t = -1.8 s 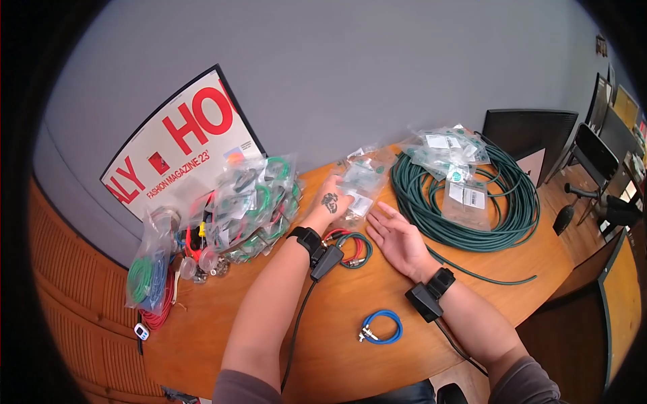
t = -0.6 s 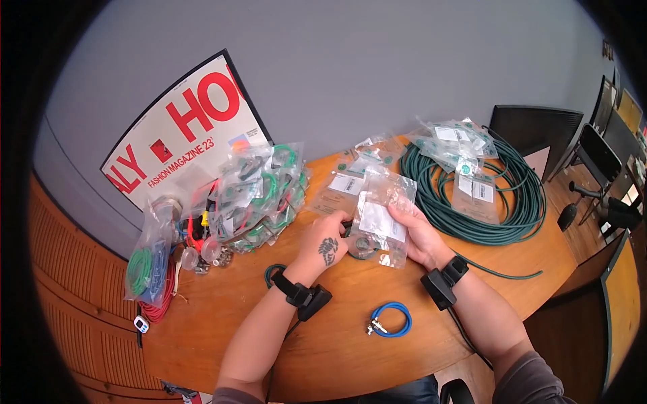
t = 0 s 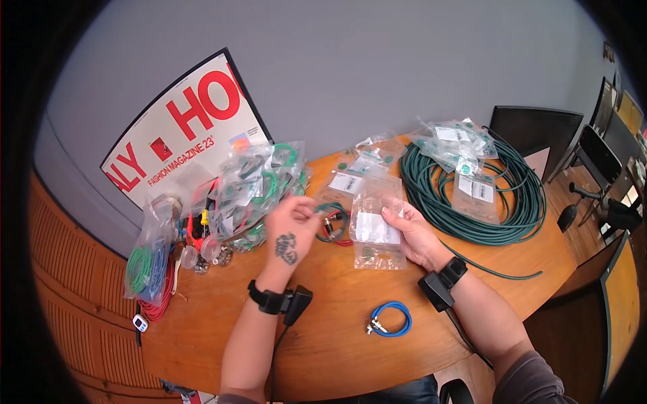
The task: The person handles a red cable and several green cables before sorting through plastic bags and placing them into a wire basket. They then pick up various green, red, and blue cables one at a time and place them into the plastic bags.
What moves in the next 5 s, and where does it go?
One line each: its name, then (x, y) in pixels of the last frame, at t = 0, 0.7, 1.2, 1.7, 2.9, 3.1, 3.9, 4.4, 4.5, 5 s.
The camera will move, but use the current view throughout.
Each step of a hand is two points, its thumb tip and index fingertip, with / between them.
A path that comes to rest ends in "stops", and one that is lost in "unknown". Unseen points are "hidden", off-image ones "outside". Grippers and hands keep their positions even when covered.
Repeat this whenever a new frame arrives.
clear plastic bag with white label: (379, 223) (375, 230) (371, 226) (373, 224) (244, 178) (244, 178) hidden hidden hidden hidden
small coiled dark green cable: (331, 221) (344, 224) (372, 222) (374, 220) hidden hidden hidden hidden hidden hidden
clear plastic bag with white label: (341, 188) (341, 188) (341, 188) (341, 188) (341, 188) (341, 188) (355, 184) (339, 215) (338, 215) (371, 227)
left hand: (319, 217)/(315, 205) (332, 213)/(326, 202) (368, 202)/(363, 198) (371, 222)/(360, 206) (295, 185)/(294, 174) (337, 194)/(328, 181) (347, 199)/(346, 194) (333, 216)/(327, 199) (330, 214)/(325, 200) (355, 222)/(357, 192)
right hand: (385, 210)/(379, 201) (379, 215)/(372, 202) (393, 200)/(365, 205) (398, 197)/(366, 201) (400, 206)/(383, 198) (401, 207)/(385, 199) (391, 209)/(383, 192) (386, 215)/(378, 198) (385, 215)/(376, 199) (377, 221)/(373, 200)

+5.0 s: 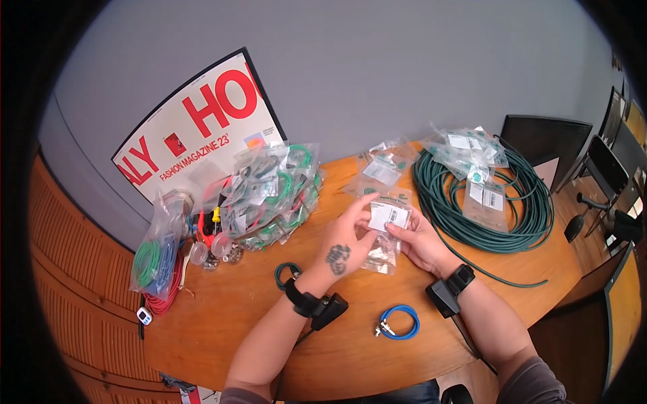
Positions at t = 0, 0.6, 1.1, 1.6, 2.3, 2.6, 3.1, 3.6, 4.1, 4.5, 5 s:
clear plastic bag with white label: (384, 230) (379, 224) (381, 230) (382, 227) (385, 223) (383, 211) (265, 130) (263, 158) stops
small coiled red cable: (353, 236) (348, 241) (344, 243) (362, 233) (389, 230) (378, 221) (261, 130) (262, 156) stops
clear plastic bag with white label: (378, 176) (378, 176) (378, 176) (378, 176) (378, 176) (378, 176) (378, 176) (378, 176) (375, 175) (380, 231) (348, 270)
left hand: (369, 225)/(372, 195) (342, 232)/(337, 223) (340, 238)/(331, 221) (355, 235)/(344, 217) (367, 223)/(355, 203) (377, 227)/(366, 209) (262, 145)/(260, 134) (311, 175)/(311, 158) (364, 190)/(354, 180) (363, 252)/(352, 229) (330, 282)/(322, 265)
right hand: (390, 225)/(386, 204) (395, 219)/(396, 199) (393, 219)/(394, 200) (400, 211)/(392, 201) (407, 207)/(383, 209) (405, 206)/(381, 202) (404, 210)/(384, 207) (401, 217)/(384, 210) (404, 215)/(389, 206) (379, 239)/(373, 219) (361, 273)/(354, 257)

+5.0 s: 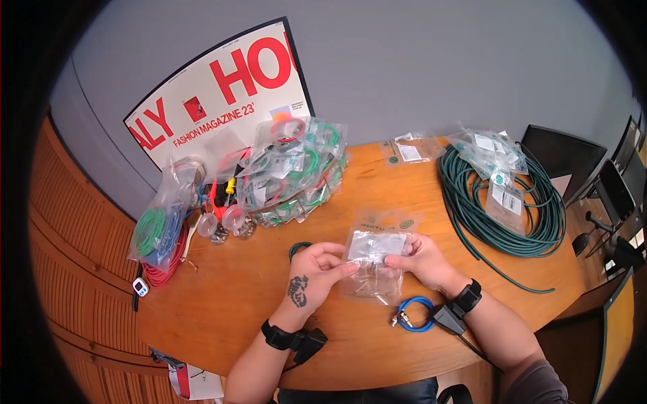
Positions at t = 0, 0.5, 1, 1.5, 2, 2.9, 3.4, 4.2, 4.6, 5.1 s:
clear plastic bag with white label: (376, 255) (367, 259) (381, 235) (390, 233) (377, 256) (364, 248) (367, 245) (368, 251) (370, 263) (368, 268)
small coiled blue cable: (416, 314) (416, 314) (416, 314) (416, 314) (381, 282) (375, 256) (386, 254) (387, 258) (387, 264) (381, 270)
small coiled dark green cable with metal plugs: (301, 255) (301, 255) (313, 263) stops
left hand: (353, 266)/(345, 248) (300, 237)/(299, 230) (308, 260)/(303, 245) (369, 299)/(373, 278) (366, 285)/(370, 276) (361, 263)/(359, 263) (360, 268)/(361, 257) (352, 271)/(355, 267) (349, 261)/(331, 233) (343, 259)/(336, 248)
right hand: (386, 260)/(378, 243) (390, 252)/(386, 236) (394, 243)/(400, 216) (402, 236)/(420, 198) (395, 253)/(398, 235) (381, 262)/(378, 241) (389, 246)/(374, 242) (394, 240)/(377, 239) (391, 243)/(372, 245) (390, 248)/(371, 250)

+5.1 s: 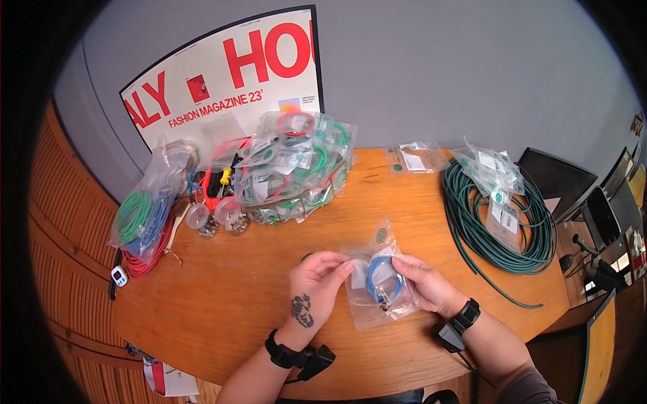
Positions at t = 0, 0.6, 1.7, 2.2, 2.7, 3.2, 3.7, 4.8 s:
clear plastic bag with white label: (378, 278) (359, 273) (376, 254) (360, 263) (368, 269) (367, 266) (266, 170) (264, 170)
small coiled blue cable: (384, 279) (370, 276) (383, 264) (364, 278) (364, 287) (363, 280) (266, 175) (265, 175)
left hand: (352, 267)/(344, 254) (336, 254)/(343, 255) (358, 273)/(359, 270) (328, 259)/(327, 256) (328, 257)/(328, 257) (354, 276)/(345, 240) (249, 166)/(246, 145) (420, 186)/(399, 167)
right hand: (398, 258)/(377, 259) (388, 278)/(369, 264) (400, 267)/(384, 248) (387, 287)/(371, 268) (382, 291)/(368, 268) (385, 286)/(374, 260) (388, 282)/(372, 255) (414, 246)/(396, 239)

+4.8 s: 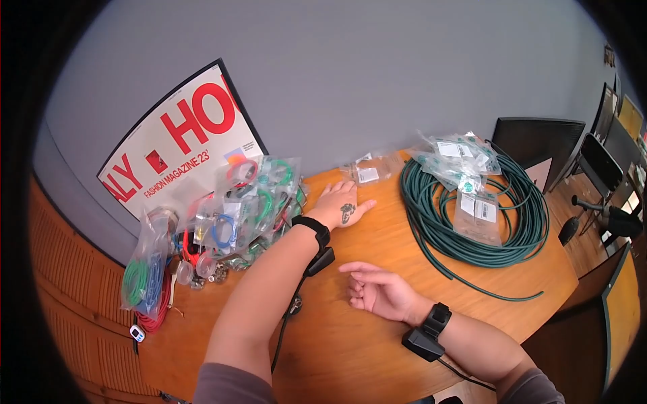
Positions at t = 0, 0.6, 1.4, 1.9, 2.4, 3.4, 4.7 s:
clear plastic bag with white label: (372, 170) (355, 276) (341, 301) (354, 275) (350, 279) stops
small coiled dark green cable with metal plugs: (292, 305) (292, 305) (282, 307) (298, 302) (294, 303) (287, 306) (311, 314)
left hand: (373, 201)/(352, 185) (290, 323)/(295, 290) (286, 322)/(272, 299) (288, 305)/(284, 291) (285, 304)/(281, 294) (291, 317)/(281, 294) (303, 326)/(301, 302)
right hand: (360, 272)/(341, 268) (384, 246)/(336, 254) (340, 306)/(329, 272) (354, 278)/(347, 260) (352, 283)/(342, 262) (346, 298)/(346, 249) (338, 316)/(334, 263)

